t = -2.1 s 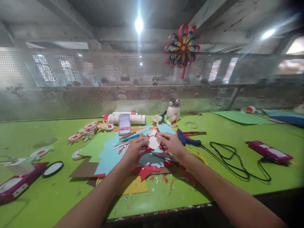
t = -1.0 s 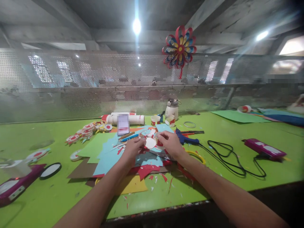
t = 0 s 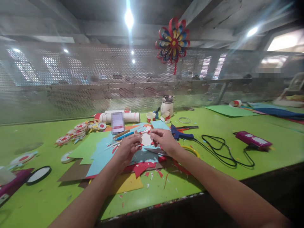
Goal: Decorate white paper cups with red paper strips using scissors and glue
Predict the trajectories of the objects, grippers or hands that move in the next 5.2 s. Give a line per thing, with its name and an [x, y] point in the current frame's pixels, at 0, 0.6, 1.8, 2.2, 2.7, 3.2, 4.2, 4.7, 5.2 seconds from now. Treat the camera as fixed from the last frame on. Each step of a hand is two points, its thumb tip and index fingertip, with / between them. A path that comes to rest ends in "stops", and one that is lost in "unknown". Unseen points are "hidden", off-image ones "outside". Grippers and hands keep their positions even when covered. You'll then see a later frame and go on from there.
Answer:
white paper cup base with red tabs: [146, 139] [145, 140] [138, 137] [138, 140] [138, 138] [139, 137] [128, 140] [105, 150] [101, 151]
left hand: [142, 136]/[143, 136] [142, 137]/[142, 135] [138, 130]/[142, 129] [140, 132]/[144, 132] [138, 132]/[143, 130] [137, 132]/[141, 131] [128, 131]/[128, 132] [107, 140]/[106, 139] unknown
right hand: [150, 134]/[149, 136] [149, 135]/[149, 136] [151, 132]/[151, 134] [151, 132]/[151, 133] [152, 132]/[152, 131] [154, 130]/[153, 129] [160, 127]/[158, 128] [172, 158]/[172, 160] [167, 162]/[168, 164]

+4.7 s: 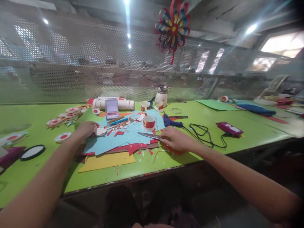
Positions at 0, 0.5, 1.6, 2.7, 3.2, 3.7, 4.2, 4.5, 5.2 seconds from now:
red paper sheet: hidden hidden hidden [126, 142] [130, 154] [129, 156] [148, 150] [141, 140] [140, 139]
right hand: [162, 140]/[162, 142] [157, 143]/[158, 145] [148, 140]/[147, 139] [138, 140]/[137, 143] [145, 152]/[145, 157] [144, 159]/[142, 164] [157, 158]/[148, 161] [152, 149]/[149, 153] [159, 139]/[153, 127]

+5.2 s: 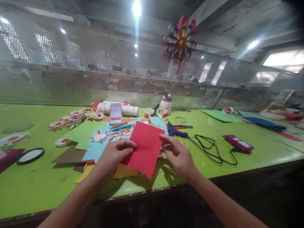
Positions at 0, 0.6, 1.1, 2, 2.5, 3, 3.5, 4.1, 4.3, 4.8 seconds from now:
red paper sheet: [145, 148] [150, 163] [154, 157] [151, 167] [151, 167] [151, 165] [154, 167] [151, 160] stops
left hand: [136, 149]/[136, 146] [140, 146]/[142, 143] [137, 134]/[136, 137] [145, 194]/[151, 193] [144, 194]/[148, 196] [145, 182]/[144, 190] [145, 186]/[147, 188] [146, 183]/[148, 184] [147, 182]/[148, 184] [147, 179]/[144, 186]
right hand: [164, 150]/[159, 136] [169, 153]/[161, 155] [171, 156]/[164, 155] [174, 181]/[167, 180] [170, 178]/[168, 181] [168, 173]/[172, 179] [168, 182]/[167, 182] [166, 173]/[164, 178] [166, 176]/[164, 179] [165, 175]/[167, 179]

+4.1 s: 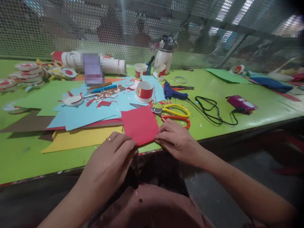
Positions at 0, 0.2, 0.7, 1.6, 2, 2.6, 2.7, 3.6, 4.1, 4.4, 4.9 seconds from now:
left hand: [133, 150]/[136, 150] [135, 149]/[136, 150] [135, 145]/[132, 152] [134, 143]/[132, 150] [138, 143]/[133, 148] [137, 142]/[134, 147] [138, 142]/[134, 146] [138, 142]/[134, 147] [136, 142]/[132, 148] [136, 142]/[132, 146] [135, 149]/[145, 147]
right hand: [158, 138]/[155, 142] [158, 141]/[156, 144] [157, 140]/[159, 143] [157, 138]/[161, 143] [157, 138]/[160, 141] [156, 137]/[160, 140] [156, 136]/[159, 140] [156, 137]/[160, 138] [156, 137]/[160, 138] [156, 137]/[160, 137] [157, 135]/[157, 135]

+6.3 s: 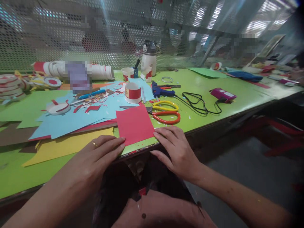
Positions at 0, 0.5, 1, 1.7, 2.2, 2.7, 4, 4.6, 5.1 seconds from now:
red paper sheet: [135, 125] [134, 124] [133, 125] [132, 126] [138, 111] [134, 106] [99, 75] [79, 36] [66, 21]
scissors with yellow and orange handles: [153, 110] [153, 110] [153, 110] [153, 110] hidden hidden [152, 110] [164, 108] [155, 108]
left hand: [107, 158]/[127, 149] [113, 157]/[128, 148] [122, 164]/[130, 145] [124, 162]/[128, 146] [94, 159]/[91, 143] [140, 133]/[138, 132] [103, 77]/[104, 81] [81, 39]/[85, 46] [73, 40]/[70, 43]
right hand: [154, 152]/[153, 135] [136, 166]/[137, 140] [152, 148]/[152, 136] [141, 124]/[149, 127] [148, 115]/[151, 115] [150, 113]/[153, 106] [171, 114]/[155, 104] [168, 114]/[157, 105] [154, 120]/[148, 111]

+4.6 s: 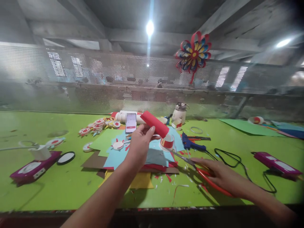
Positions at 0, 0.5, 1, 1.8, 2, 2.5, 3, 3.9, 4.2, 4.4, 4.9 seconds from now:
red paper sheet: [155, 124] [149, 116] [146, 121] [145, 121] [146, 121] [146, 121] [146, 122] [148, 123] stops
scissors with yellow and orange handles: [196, 165] [189, 166] [182, 161] [171, 153] [171, 154] [171, 154] [171, 155] [172, 156] stops
left hand: [156, 127]/[155, 127] [150, 123]/[147, 122] [148, 125]/[145, 125] [148, 125]/[145, 127] [149, 125]/[146, 126] [149, 126]/[146, 126] stops
right hand: [201, 174]/[189, 160] [189, 179]/[183, 168] unknown

